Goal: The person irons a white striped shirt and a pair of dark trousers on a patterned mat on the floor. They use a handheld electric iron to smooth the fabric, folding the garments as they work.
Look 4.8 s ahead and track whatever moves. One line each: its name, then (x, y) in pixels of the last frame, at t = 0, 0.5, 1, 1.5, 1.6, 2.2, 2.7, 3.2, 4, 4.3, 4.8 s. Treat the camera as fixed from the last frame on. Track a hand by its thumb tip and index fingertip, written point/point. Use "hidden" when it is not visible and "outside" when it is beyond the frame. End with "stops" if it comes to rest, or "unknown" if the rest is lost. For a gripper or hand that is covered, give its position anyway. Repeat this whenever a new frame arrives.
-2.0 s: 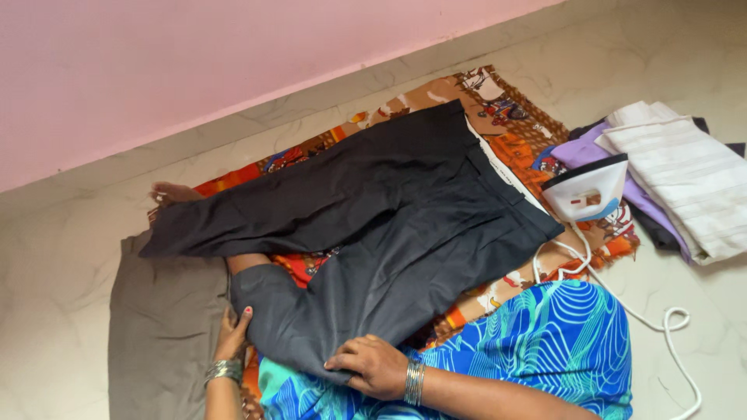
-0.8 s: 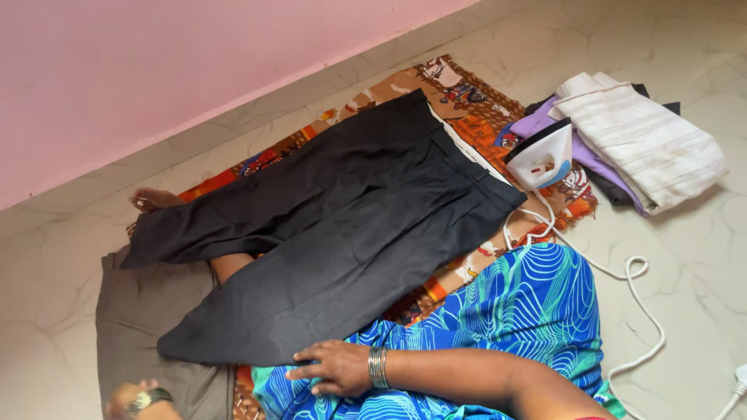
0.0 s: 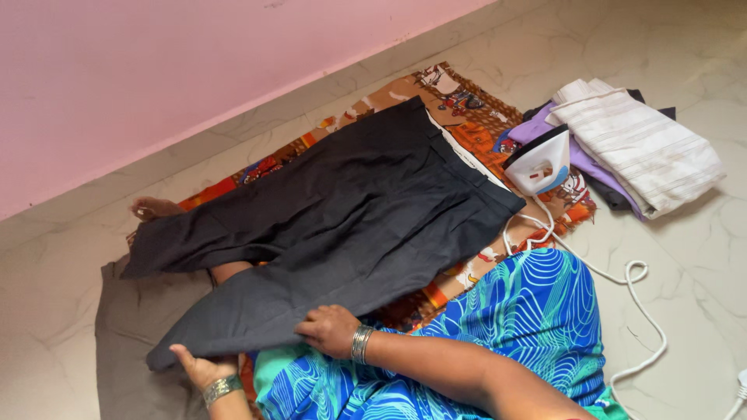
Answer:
dark trousers: (338, 226) (322, 228) (339, 223) (327, 224) stops
left hand: (171, 349)/(196, 326) (78, 343)/(25, 353) (197, 327)/(186, 323) (399, 291)/(401, 275) (395, 290)/(397, 286) (366, 255)/(363, 255) (301, 247)/(293, 234) (264, 260)/(266, 252) (368, 219)/(354, 198) (350, 223)/(334, 203) (336, 232)/(316, 213)
right hand: (308, 339)/(297, 331) (284, 355)/(264, 334) (401, 274)/(401, 251) (488, 207)/(511, 189) (486, 207)/(519, 190) (479, 194)/(491, 170) (423, 236)/(422, 225) (422, 236)/(423, 226) (424, 235)/(426, 226) (422, 231)/(425, 224) (441, 219)/(459, 188)

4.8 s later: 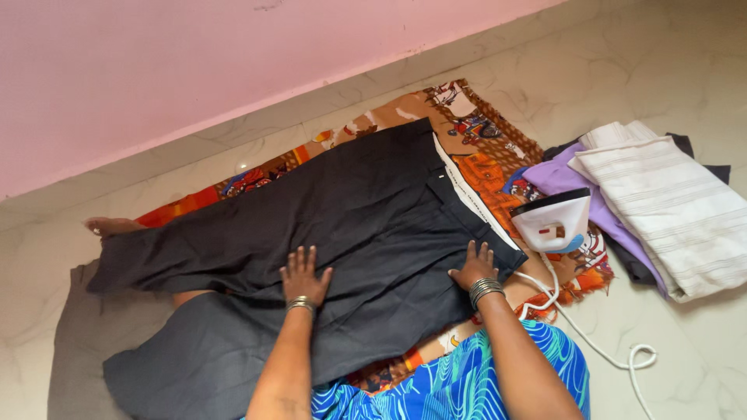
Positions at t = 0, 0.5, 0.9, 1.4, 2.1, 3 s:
left hand: (330, 269)/(312, 245) (284, 281)/(265, 255) (369, 323)/(353, 295) (366, 346)/(365, 326) (391, 338)/(386, 315) (409, 281)/(399, 258)
right hand: (448, 272)/(473, 239) (450, 273)/(477, 238) (454, 274)/(482, 238) (470, 252)/(479, 235) (465, 278)/(482, 240) (468, 279)/(484, 240)

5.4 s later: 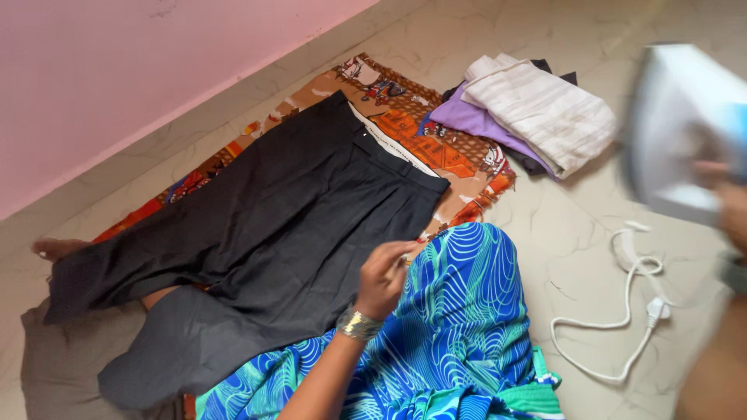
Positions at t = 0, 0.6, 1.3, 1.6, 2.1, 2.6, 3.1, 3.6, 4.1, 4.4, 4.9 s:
white and blue electric iron: (689, 134) (325, 233) (310, 202) (276, 219) (280, 220) (336, 200) (392, 202) (371, 198) (393, 209) (376, 187) (387, 185)
left hand: (401, 266)/(410, 250) (326, 205)/(337, 203) (306, 185)/(304, 181) (281, 201)/(276, 199) (292, 201)/(294, 200) (349, 189)/(365, 188) (320, 259)/(298, 243) (315, 294)/(277, 270) (315, 296)/(276, 268) stops
right hand: (654, 169)/(688, 140) (355, 234)/(348, 206) (526, 245)/(532, 247) (509, 306)/(511, 295) (574, 304)/(565, 299) (349, 237)/(359, 191) (395, 200)/(394, 167) (375, 195)/(369, 167) (396, 207)/(390, 176) (378, 183)/(373, 154) (390, 180)/(382, 153)

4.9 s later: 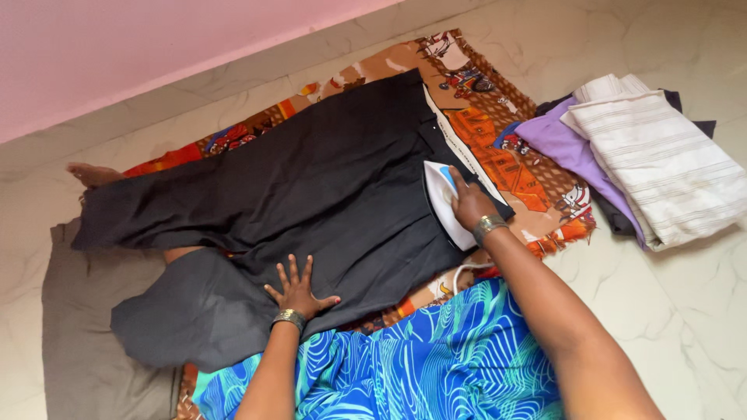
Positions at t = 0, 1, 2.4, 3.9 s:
white and blue electric iron: (451, 204) (406, 239) (438, 226) (457, 226)
left hand: (341, 302)/(309, 256) (357, 334)/(331, 281) (354, 336)/(313, 284) (340, 318)/(313, 279)
right hand: (453, 198)/(453, 166) (408, 232)/(402, 201) (439, 219)/(432, 189) (467, 225)/(459, 189)

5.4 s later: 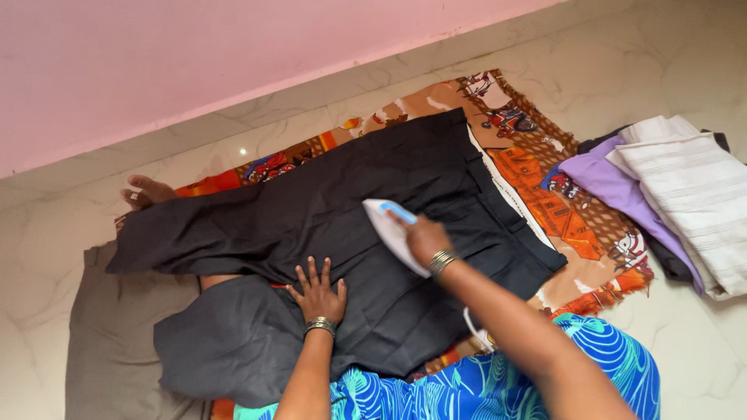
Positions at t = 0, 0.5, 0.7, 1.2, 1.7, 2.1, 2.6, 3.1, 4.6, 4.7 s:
white and blue electric iron: (398, 236) (457, 196) (452, 187) (442, 161) (426, 170) (389, 212) (393, 175) (417, 186) (409, 166) (396, 172)
right hand: (414, 229)/(389, 213) (462, 193)/(461, 163) (455, 183)/(455, 152) (443, 155)/(445, 126) (426, 165)/(427, 132) (391, 209)/(379, 176) (399, 169)/(383, 145) (423, 180)/(409, 150) (412, 160)/(413, 128) (400, 166)/(397, 134)

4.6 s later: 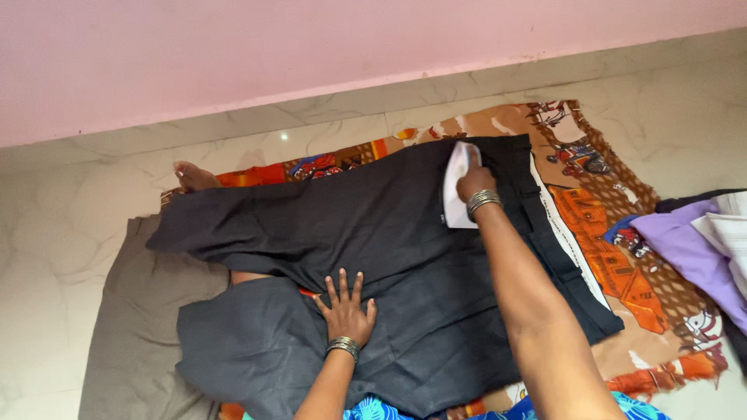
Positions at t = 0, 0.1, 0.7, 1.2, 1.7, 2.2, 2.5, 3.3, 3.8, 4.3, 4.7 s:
white and blue electric iron: (462, 184) (447, 189) (415, 199) (430, 246) (444, 292) (489, 241) (480, 249) (420, 205) (468, 217) (471, 253) (475, 202)
right hand: (466, 179)/(474, 145) (452, 184)/(456, 148) (419, 195)/(404, 161) (437, 243)/(406, 214) (455, 297)/(443, 261) (501, 243)/(503, 209) (489, 252)/(488, 217) (435, 199)/(421, 171) (481, 215)/(478, 182) (486, 249)/(480, 215) (490, 199)/(481, 168)

